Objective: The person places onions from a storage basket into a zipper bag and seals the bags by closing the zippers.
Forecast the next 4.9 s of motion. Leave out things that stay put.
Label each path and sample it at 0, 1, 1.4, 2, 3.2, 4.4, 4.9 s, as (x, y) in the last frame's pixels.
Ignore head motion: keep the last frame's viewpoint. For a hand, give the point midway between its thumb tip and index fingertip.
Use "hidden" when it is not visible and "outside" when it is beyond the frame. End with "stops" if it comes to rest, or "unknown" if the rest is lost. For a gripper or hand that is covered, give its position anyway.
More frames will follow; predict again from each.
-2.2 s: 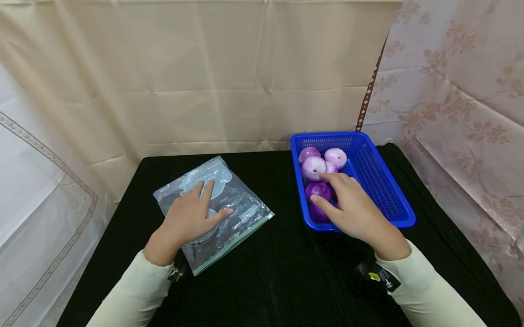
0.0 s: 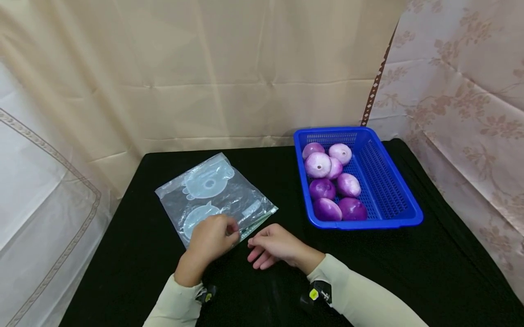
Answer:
clear zipper bag: (216, 205) (220, 205) (223, 200) (224, 196) (229, 194) (234, 193) (235, 193)
left hand: (240, 234) (234, 214) (222, 196) (205, 179) (208, 174) (222, 175) (226, 176)
right hand: (249, 244) (252, 229) (257, 218) (270, 211) (275, 210) (273, 205) (274, 202)

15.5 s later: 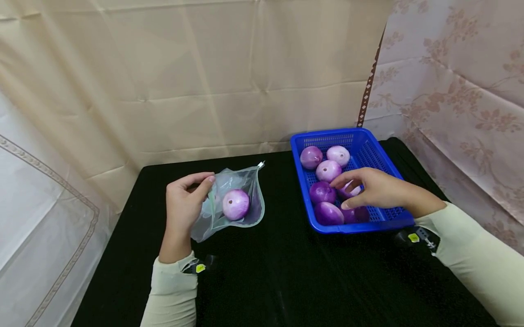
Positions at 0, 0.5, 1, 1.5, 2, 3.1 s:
dark purple onion: (328, 213) (328, 213) (329, 214) (335, 206) (332, 201) (314, 175)
right hand: (336, 198) (331, 207) (332, 209) (338, 200) (336, 195) (324, 171)

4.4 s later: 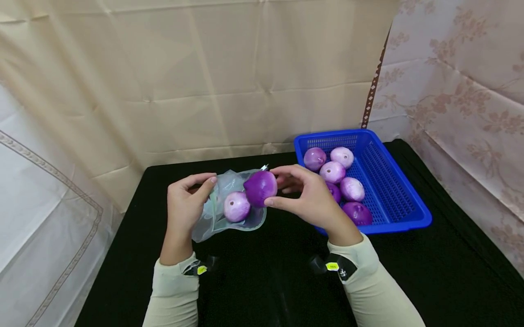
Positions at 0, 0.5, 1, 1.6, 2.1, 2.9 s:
dark purple onion: (260, 188) (233, 219) (235, 215) stops
right hand: (269, 187) (269, 187) (276, 186) (281, 184) (290, 176) (308, 156)

